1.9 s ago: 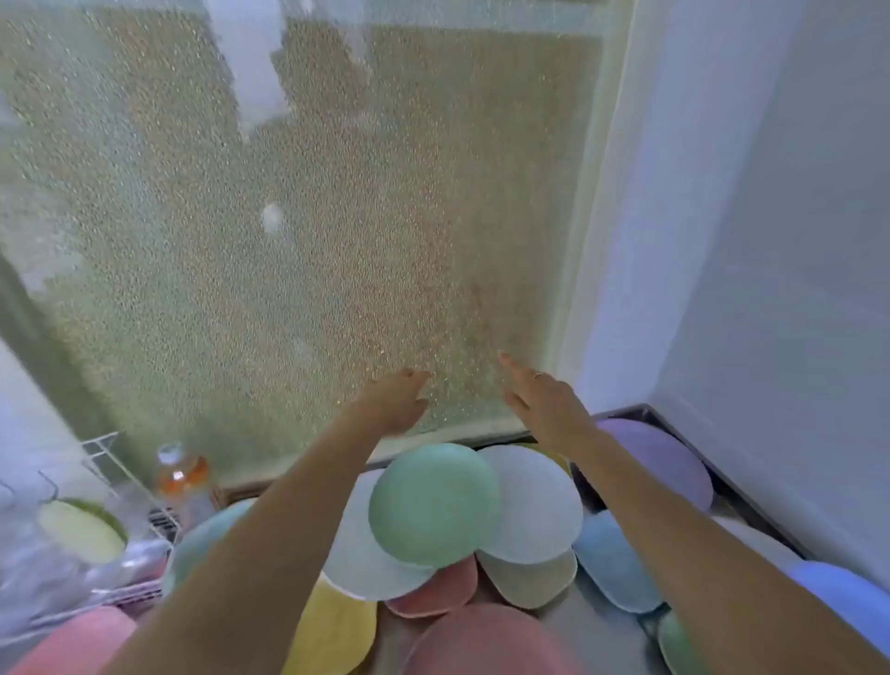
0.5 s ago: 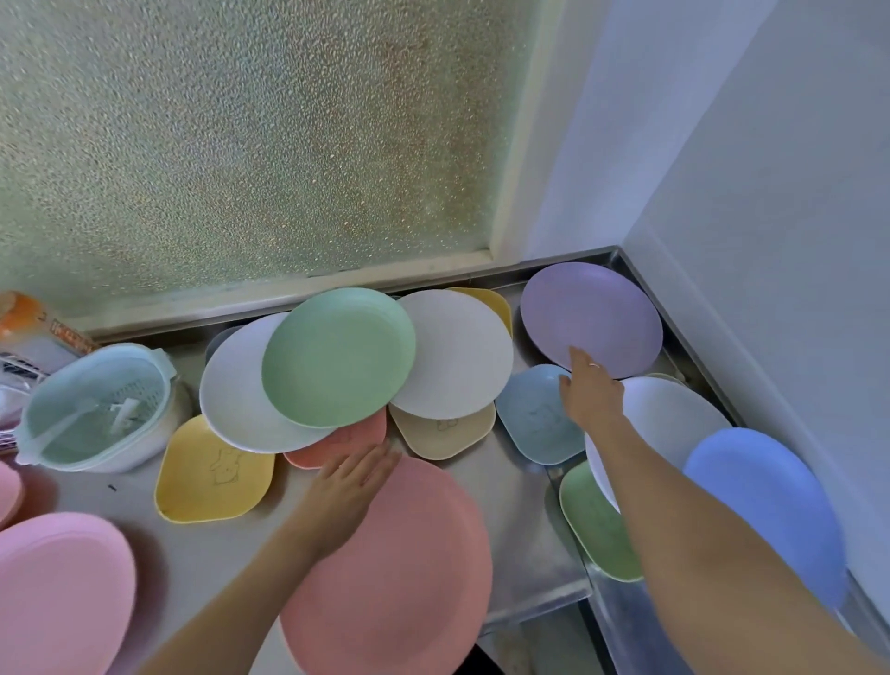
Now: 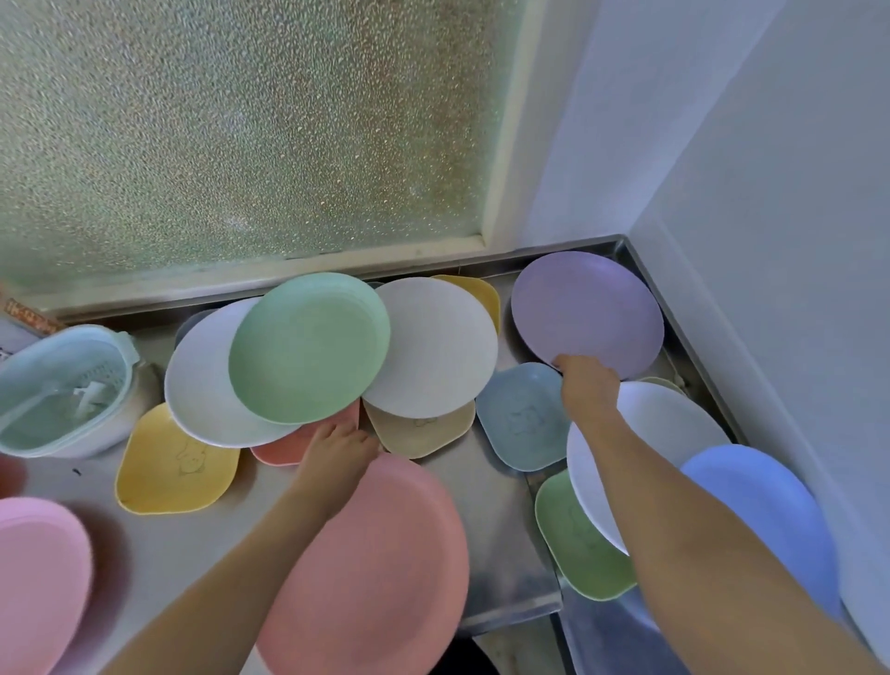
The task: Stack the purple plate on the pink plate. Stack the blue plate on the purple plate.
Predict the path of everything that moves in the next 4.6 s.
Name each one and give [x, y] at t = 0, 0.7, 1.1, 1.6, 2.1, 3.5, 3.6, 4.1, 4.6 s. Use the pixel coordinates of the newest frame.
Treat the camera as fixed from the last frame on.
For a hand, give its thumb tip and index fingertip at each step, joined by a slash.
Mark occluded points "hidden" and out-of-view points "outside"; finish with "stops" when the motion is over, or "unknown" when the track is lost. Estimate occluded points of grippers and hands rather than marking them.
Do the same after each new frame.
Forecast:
large purple round plate: [587, 315] [519, 321] [396, 524] [369, 551] [390, 555] [428, 569] stops
blue round plate: [762, 522] [762, 522] [762, 522] [762, 522] [762, 522] [746, 555] [746, 557] [587, 493] [447, 557]
left hand: [343, 495]/[357, 479] [353, 443]/[354, 448] [309, 442]/[338, 450] [264, 520]/[277, 503] [270, 566]/[315, 515] [534, 511]/[545, 501] [547, 512]/[556, 501] [524, 447]/[515, 462] [383, 494]/[386, 508]
right hand: [573, 372]/[560, 369] [546, 429]/[526, 390] outside/[382, 637] outside [437, 658]/[478, 593] [680, 613]/[673, 564] [679, 619]/[676, 568] [547, 615]/[534, 566] [517, 630]/[574, 594]

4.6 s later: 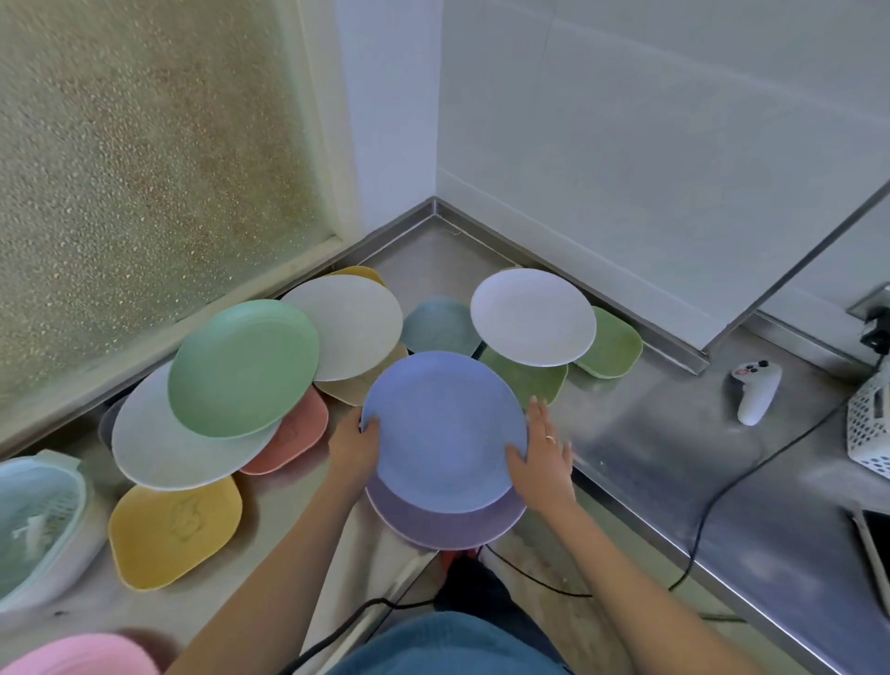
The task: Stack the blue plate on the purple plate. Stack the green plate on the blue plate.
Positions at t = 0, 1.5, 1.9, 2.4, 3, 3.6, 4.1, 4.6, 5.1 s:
blue round plate: [444, 431] [415, 488] [410, 492] [410, 492] [410, 492] [410, 492] [410, 492] hidden hidden
green round plate: [243, 367] [243, 367] [243, 367] [250, 370] [261, 393] [362, 449] [381, 485] [382, 491] [351, 516]
left hand: [375, 420]/[383, 426] [342, 503]/[328, 454] [262, 429]/[252, 392] [268, 438]/[276, 420] [178, 425]/[168, 435] [295, 464]/[297, 432] [326, 484]/[323, 468] [335, 504]/[338, 469] [311, 526]/[310, 494]
right hand: [512, 443]/[530, 400] [487, 472]/[487, 428] [388, 415]/[376, 379] [316, 389]/[299, 394] [356, 420]/[338, 417] [456, 431]/[466, 395] [476, 439]/[465, 419] [478, 445]/[470, 414] [448, 444]/[439, 409]

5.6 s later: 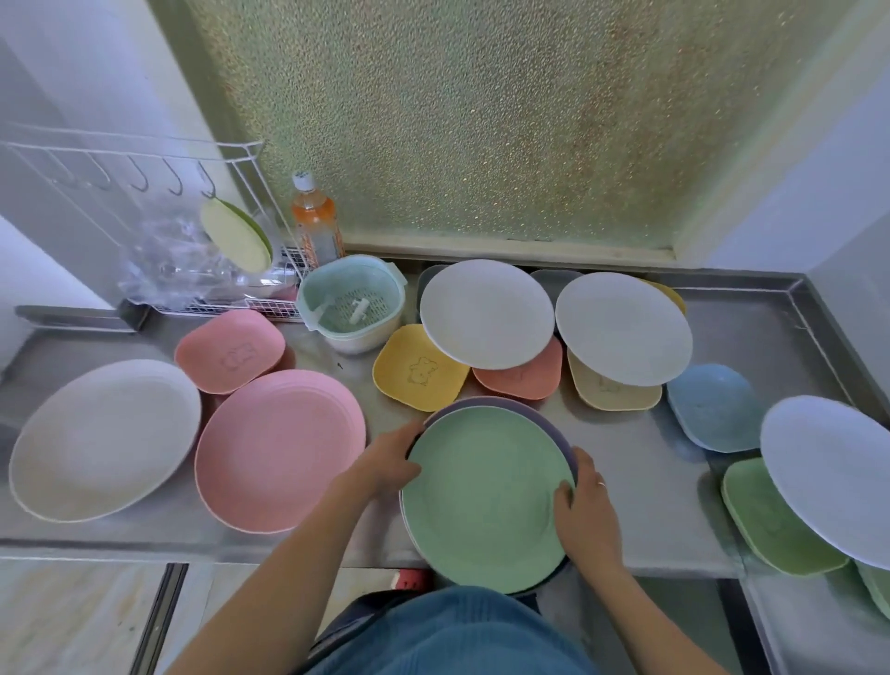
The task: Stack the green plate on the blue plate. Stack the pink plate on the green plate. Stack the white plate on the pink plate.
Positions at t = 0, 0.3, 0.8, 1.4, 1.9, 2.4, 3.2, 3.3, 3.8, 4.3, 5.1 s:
green round plate: [487, 497] [432, 536] [432, 536] [432, 536] hidden hidden hidden hidden hidden hidden hidden
pink round plate: [280, 451] [280, 451] [272, 443] [430, 448] [486, 497] [486, 497] [474, 475] stops
cream round plate: [106, 440] [106, 440] [106, 440] [106, 440] [106, 440] [106, 440] [106, 440] [106, 440] [142, 438] [190, 475] [490, 486]
left hand: [416, 464]/[433, 429] [364, 456]/[351, 433] [333, 524]/[342, 467] [376, 443]/[374, 400] [421, 461]/[423, 411] [402, 458]/[410, 414] [176, 486]/[168, 449] [157, 498]/[159, 461] [147, 551]/[151, 513] [20, 467]/[11, 474] [419, 446]/[390, 471]
right hand: [564, 481]/[572, 445] [511, 474]/[515, 441] [362, 440]/[358, 421] [501, 397]/[490, 405] [552, 434]/[556, 447] [540, 437]/[553, 458] [303, 462]/[289, 432] [265, 461]/[247, 427] [178, 439]/[199, 439] [230, 415]/[216, 411] [564, 439]/[565, 437]

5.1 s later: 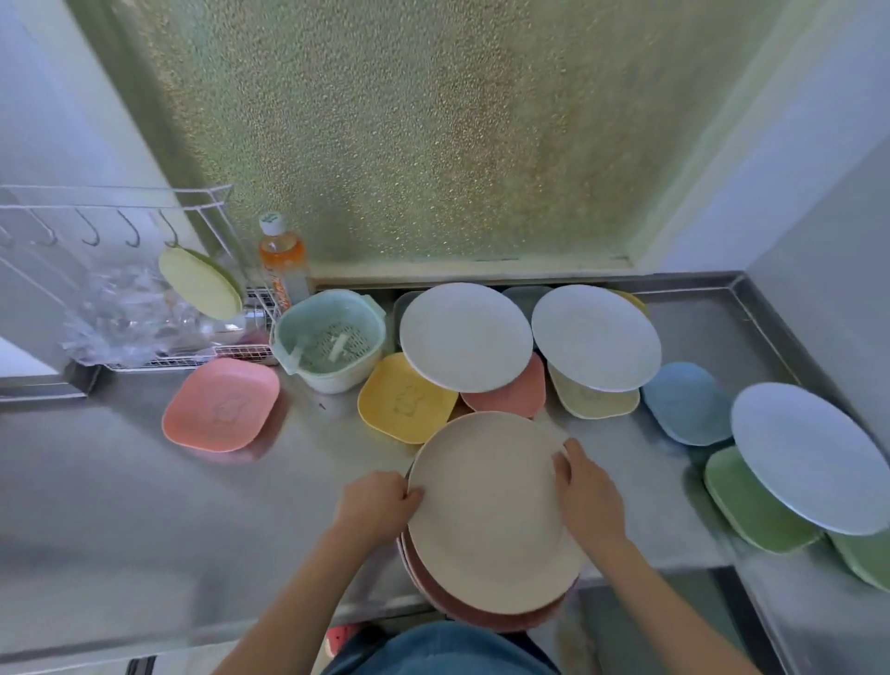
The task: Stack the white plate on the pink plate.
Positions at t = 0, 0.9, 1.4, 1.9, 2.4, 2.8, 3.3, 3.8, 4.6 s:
cream round plate: [495, 511] [493, 516] [517, 515] [517, 515] [517, 515] [517, 515] hidden hidden hidden
white round plate: [466, 337] [466, 337] [466, 337] [472, 333] [483, 376] [531, 489] [515, 514] [510, 523] [510, 523]
left hand: [421, 481]/[395, 512] [429, 470]/[414, 490] [445, 395]/[445, 383] [452, 391]/[465, 367] [466, 429]/[459, 387] [472, 423]/[464, 384] [452, 452]/[461, 418] [505, 390]/[511, 368] [554, 353]/[546, 345]
right hand: [562, 454]/[562, 451] [562, 473]/[564, 447] [589, 443]/[594, 423] [590, 415]/[576, 404] [538, 392]/[535, 378] [605, 459]/[593, 454] [595, 480]/[608, 457] [612, 410]/[619, 385] [627, 379]/[629, 358]

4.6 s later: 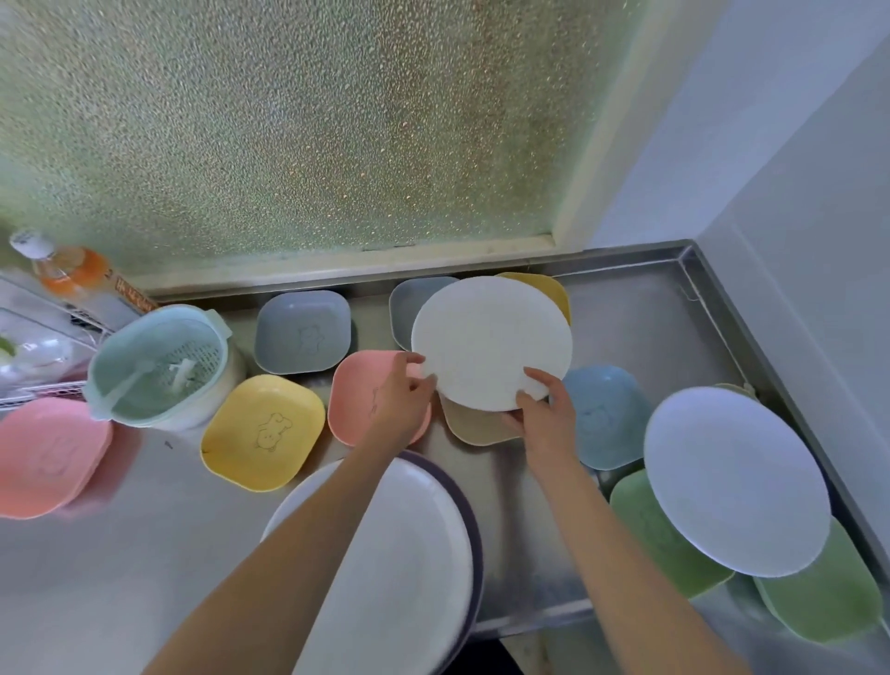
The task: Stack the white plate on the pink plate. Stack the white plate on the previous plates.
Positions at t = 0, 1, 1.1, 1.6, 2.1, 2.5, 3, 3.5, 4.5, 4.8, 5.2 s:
white round plate: [491, 342] [358, 582] [358, 585] [352, 554] [352, 554] [352, 554] [352, 554] [352, 554] hidden hidden hidden
white round plate: [737, 480] [737, 480] [737, 480] [737, 480] [737, 480] [742, 482] [679, 461] [397, 540] [353, 616] [368, 607] outside
left hand: [431, 372]/[426, 361] [292, 495]/[298, 469] [291, 496]/[294, 477] [362, 472]/[356, 444] [653, 487]/[648, 449] [654, 460]/[626, 434] [585, 402]/[595, 428] [298, 485]/[305, 487] [272, 517]/[291, 497] [290, 505]/[308, 488] [322, 494]/[336, 479]
right hand: [521, 398]/[525, 370] [459, 528]/[473, 489] [455, 529]/[470, 487] [528, 531]/[548, 497] [771, 548]/[797, 528] [787, 568]/[835, 541] [725, 528]/[740, 481] [490, 471]/[480, 448] [452, 499]/[441, 466] [464, 488]/[449, 455] [514, 444]/[497, 422]

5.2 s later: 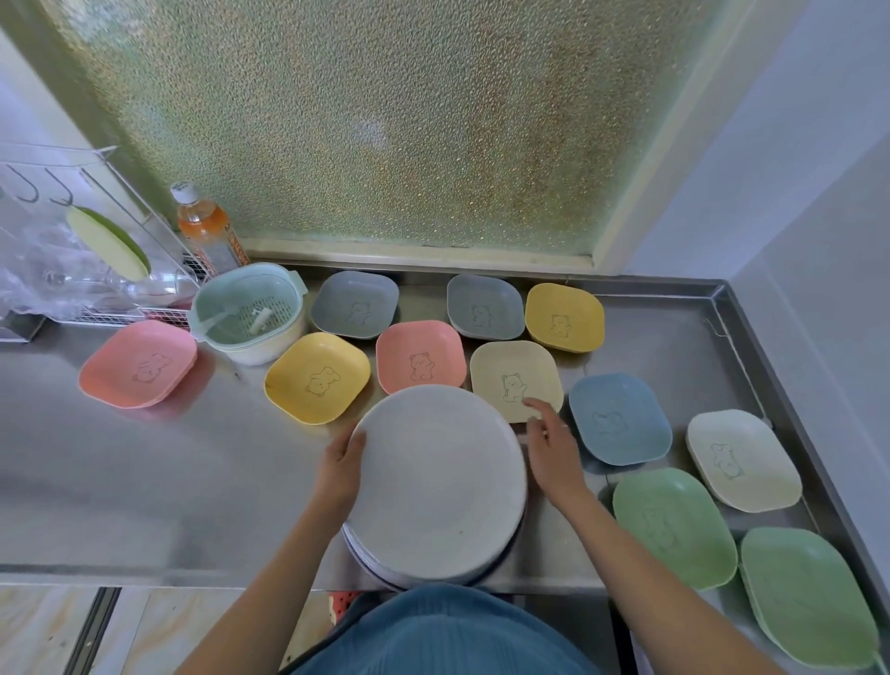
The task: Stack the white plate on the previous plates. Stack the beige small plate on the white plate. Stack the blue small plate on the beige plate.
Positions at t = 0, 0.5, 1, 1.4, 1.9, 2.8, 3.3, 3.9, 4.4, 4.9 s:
small beige square plate: [516, 380] [517, 379] [470, 389] [439, 459] [435, 483] [435, 517] [435, 517] hidden hidden hidden
small blue square plate: [620, 419] [620, 419] [620, 419] [620, 419] [620, 419] [582, 402] [443, 451] [442, 481] stops
small yellow square plate: [565, 317] [565, 317] [565, 317] [565, 317] [565, 317] [565, 317] [565, 317] [565, 317] [565, 317] [569, 337]
left hand: [361, 428]/[374, 420] [362, 424]/[376, 410] [398, 390]/[413, 386] [398, 394]/[419, 392] [400, 395]/[420, 393] [388, 403]/[399, 395] [388, 398]/[398, 395] [389, 398]/[403, 397] [391, 377]/[393, 371] [385, 389]/[385, 373]
right hand: [532, 421]/[520, 401] [545, 419]/[541, 406] [486, 434]/[502, 427] [474, 511]/[489, 496] [463, 538]/[485, 526] [593, 460]/[582, 453] [500, 497]/[487, 497] [484, 534]/[487, 518] [540, 365]/[530, 328] [554, 361]/[539, 359]

